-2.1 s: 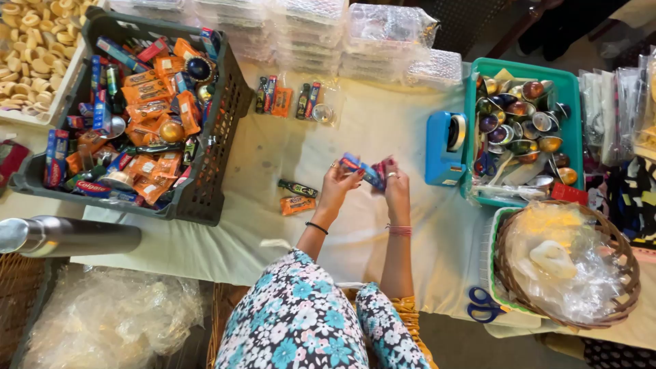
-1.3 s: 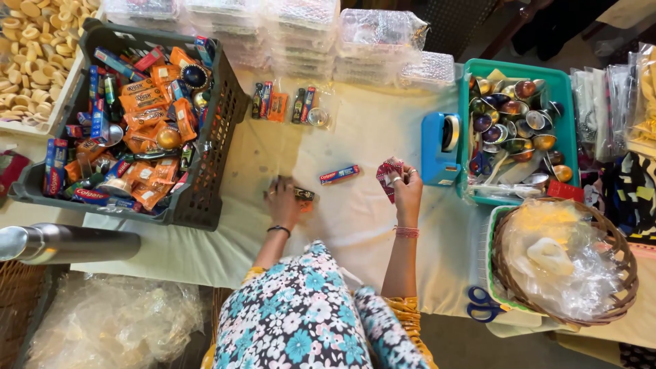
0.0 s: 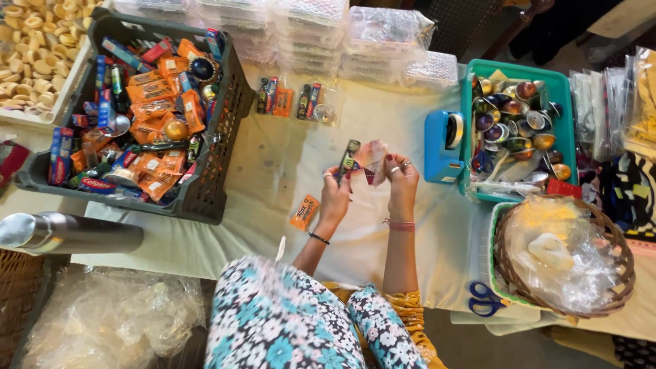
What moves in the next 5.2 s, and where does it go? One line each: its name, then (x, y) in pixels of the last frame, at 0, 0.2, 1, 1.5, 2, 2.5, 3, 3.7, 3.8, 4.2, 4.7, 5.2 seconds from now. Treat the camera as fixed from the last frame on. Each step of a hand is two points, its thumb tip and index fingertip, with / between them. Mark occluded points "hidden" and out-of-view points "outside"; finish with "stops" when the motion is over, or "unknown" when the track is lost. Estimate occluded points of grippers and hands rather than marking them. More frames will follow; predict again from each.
red patterned cloth: (373, 162) (379, 159) (371, 154) (353, 169) (337, 168) (353, 164) (345, 161) (383, 155) (386, 157) (385, 159) (383, 162) (400, 172)
small dark green bottle: (347, 162) (339, 155) (345, 171) (327, 162) (327, 161) (326, 159) (346, 170) (373, 184) (369, 179) (372, 189) (371, 193) (367, 192)
left hand: (347, 175)/(341, 170) (338, 169)/(333, 165) (349, 189)/(354, 181) (346, 172)/(340, 168) (339, 174)/(333, 169) (328, 165)/(338, 164) (353, 182)/(351, 177) (375, 194)/(367, 194) (371, 185)/(369, 184) (374, 198)/(363, 205) (376, 201)/(366, 196) (371, 192)/(368, 210)
right hand: (392, 157)/(388, 158) (398, 155)/(395, 156) (380, 170)/(386, 148) (362, 169)/(360, 164) (374, 156)/(376, 152) (363, 165)/(355, 155) (354, 162)/(362, 151) (389, 156)/(380, 153) (394, 156)/(381, 150) (405, 153)/(388, 150) (393, 159)/(387, 155) (410, 161)/(402, 167)

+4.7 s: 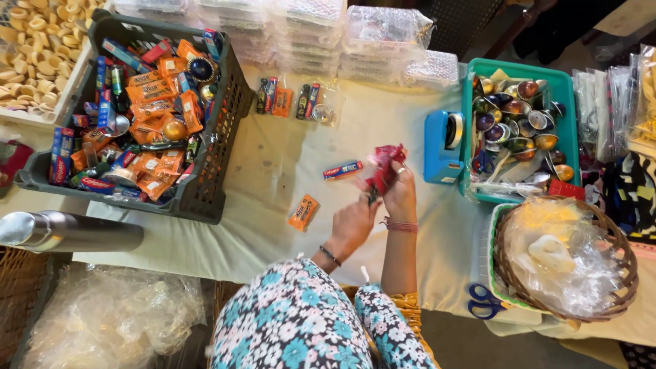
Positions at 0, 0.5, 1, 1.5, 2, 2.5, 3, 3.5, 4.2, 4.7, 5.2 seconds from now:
red patterned cloth: (385, 164) (402, 174) (375, 164) (375, 160) (383, 166) (394, 173) (394, 173) (383, 176) (390, 175) (390, 174) (363, 189)
small dark green bottle: (372, 195) (368, 195) (372, 173) (383, 161) (374, 209) (375, 211) (370, 197) (371, 204) (373, 195) (365, 175) (354, 163)
left hand: (377, 202)/(368, 198) (372, 194)/(370, 212) (375, 188)/(362, 194) (373, 177)/(365, 194) (375, 181)/(382, 194) (375, 191)/(374, 210) (372, 198)/(367, 219) (377, 214)/(364, 227) (375, 208)/(360, 211) (353, 169)/(351, 175) (356, 167)/(349, 171)
right hand: (395, 161)/(389, 156) (412, 163)/(404, 169) (389, 158)/(379, 155) (382, 160)/(372, 157) (397, 157)/(388, 157) (400, 159)/(390, 159) (397, 166)/(395, 171) (394, 164)/(382, 174) (394, 166)/(378, 156) (397, 164)/(379, 158) (366, 166)/(353, 163)

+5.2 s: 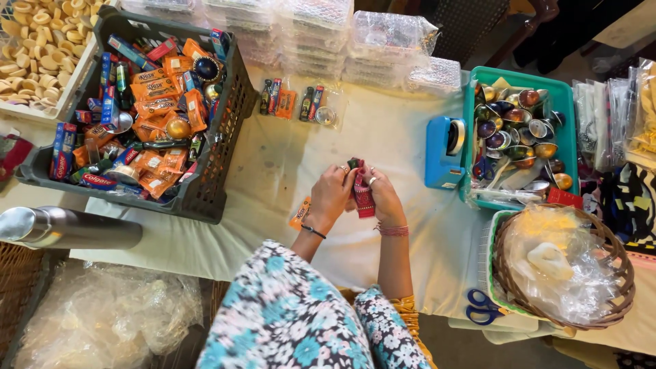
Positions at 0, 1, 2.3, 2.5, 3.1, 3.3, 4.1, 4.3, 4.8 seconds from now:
red patterned cloth: (363, 193) (377, 174) (393, 181) (384, 179) (383, 178) (370, 174) (387, 180) (384, 181) (391, 183)
small dark green bottle: (354, 166) (379, 166) (380, 200) (367, 189) (366, 188) (367, 193) (372, 214) (365, 204) (371, 207)
left hand: (356, 170)/(349, 174) (366, 187)/(363, 182) (372, 196)/(375, 209) (370, 192)/(361, 190) (363, 194)/(357, 200) (356, 197)/(354, 196) (368, 198)/(369, 218) (373, 210)/(361, 218) (378, 223)/(355, 218)
right hand: (366, 169)/(353, 167) (392, 164)/(382, 158) (401, 169)/(394, 172) (400, 167)/(393, 169) (394, 163)/(382, 165) (376, 164)/(377, 161) (394, 164)/(384, 156) (392, 163)/(385, 171) (397, 169)/(394, 166)

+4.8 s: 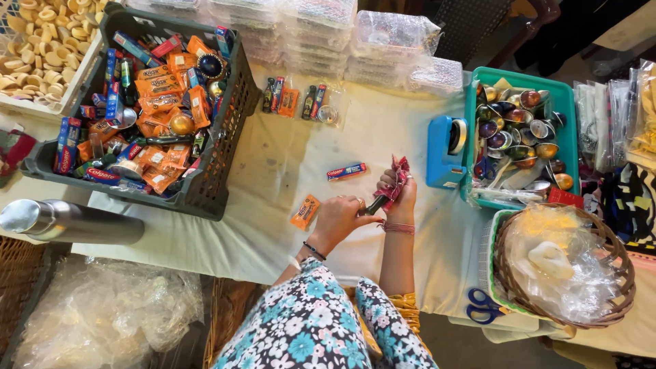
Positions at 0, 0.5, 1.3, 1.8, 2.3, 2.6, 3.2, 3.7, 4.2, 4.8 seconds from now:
red patterned cloth: (394, 182) (370, 174) (388, 176) (427, 179) (414, 180) (392, 174) (376, 156) (380, 155) (370, 156) (359, 151)
small dark green bottle: (375, 205) (370, 156) (370, 190) (332, 177) (276, 172) stops
small orange packet: (305, 212) (305, 212) (305, 212) (305, 212) (311, 206) (329, 183) (385, 162) (396, 162) (391, 160) (387, 140)
left hand: (381, 222)/(358, 216) (379, 199)/(338, 156) (372, 199)/(361, 189) (330, 188)/(337, 202) (320, 217)/(300, 202) (333, 181)/(328, 177) (392, 192)/(377, 163) (413, 200)/(385, 165) (411, 194)/(390, 160) (409, 175)/(379, 140)
right hand: (401, 168)/(397, 166) (385, 169)/(366, 161) (396, 161)/(391, 175) (442, 168)/(433, 167) (432, 169)/(421, 153) (415, 165)/(406, 156) (403, 159)/(388, 142) (405, 162)/(386, 143) (389, 162)/(378, 156) (391, 170)/(378, 152)

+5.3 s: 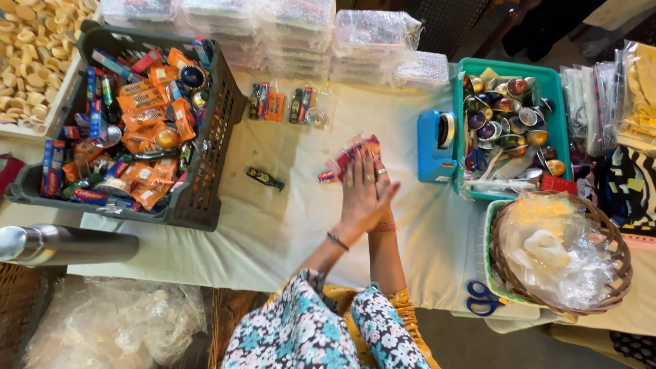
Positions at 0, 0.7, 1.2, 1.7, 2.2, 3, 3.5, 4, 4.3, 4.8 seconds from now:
red patterned cloth: (352, 155) (362, 159) (363, 163) (359, 154) (354, 151) (369, 153) (350, 151) (363, 149) (374, 148) (343, 144)
small orange packet: (370, 152) (378, 184) (377, 189) (349, 167) (346, 159) (368, 161) hidden hidden hidden hidden
left hand: (398, 187)/(369, 154) (385, 195)/(374, 179) (379, 195)/(369, 179) (339, 166)/(339, 154) (356, 166)/(334, 146) (376, 170)/(358, 142) (349, 159)/(357, 152) (366, 156)/(361, 151) (382, 170)/(365, 149) (343, 154)/(357, 145)
right hand: (388, 171)/(372, 155) (387, 165)/(377, 170) (384, 165)/(373, 167) (366, 166)/(351, 154) (360, 167)/(343, 158) (385, 164)/(364, 148) (366, 170)/(351, 156) (377, 169)/(361, 152) (387, 169)/(365, 156) (360, 166)/(348, 147)

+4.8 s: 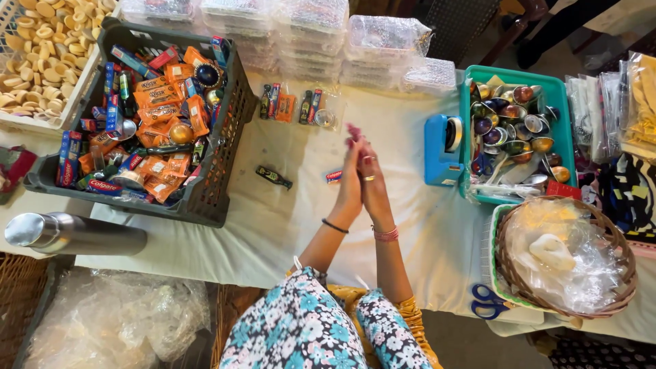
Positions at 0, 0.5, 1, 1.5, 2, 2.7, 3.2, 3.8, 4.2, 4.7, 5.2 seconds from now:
red patterned cloth: (354, 135) (335, 142) (343, 156) (366, 158) (367, 156) (375, 147) (321, 165) (329, 160) (331, 159) (346, 150) (362, 158)
small orange packet: hidden (349, 135) (352, 146) (362, 188) (359, 182) (373, 174) (329, 181) hidden hidden hidden (348, 182)
left hand: (352, 146)/(365, 138) (304, 129)/(342, 130) (334, 145)/(346, 146) (359, 172)/(355, 168) (362, 178)/(358, 169) (371, 187)/(364, 166) (316, 168)/(339, 165) (310, 161)/(331, 150) (312, 159)/(325, 155) (344, 164)/(351, 157) (355, 177)/(352, 173)
right hand: (370, 158)/(357, 139) (345, 165)/(338, 145) (350, 169)/(341, 152) (372, 160)/(372, 161) (378, 158)/(373, 163) (399, 155)/(382, 165) (334, 166)/(331, 169) (332, 172)/(328, 160) (338, 167)/(337, 158) (356, 158)/(359, 142) (370, 158)/(367, 164)

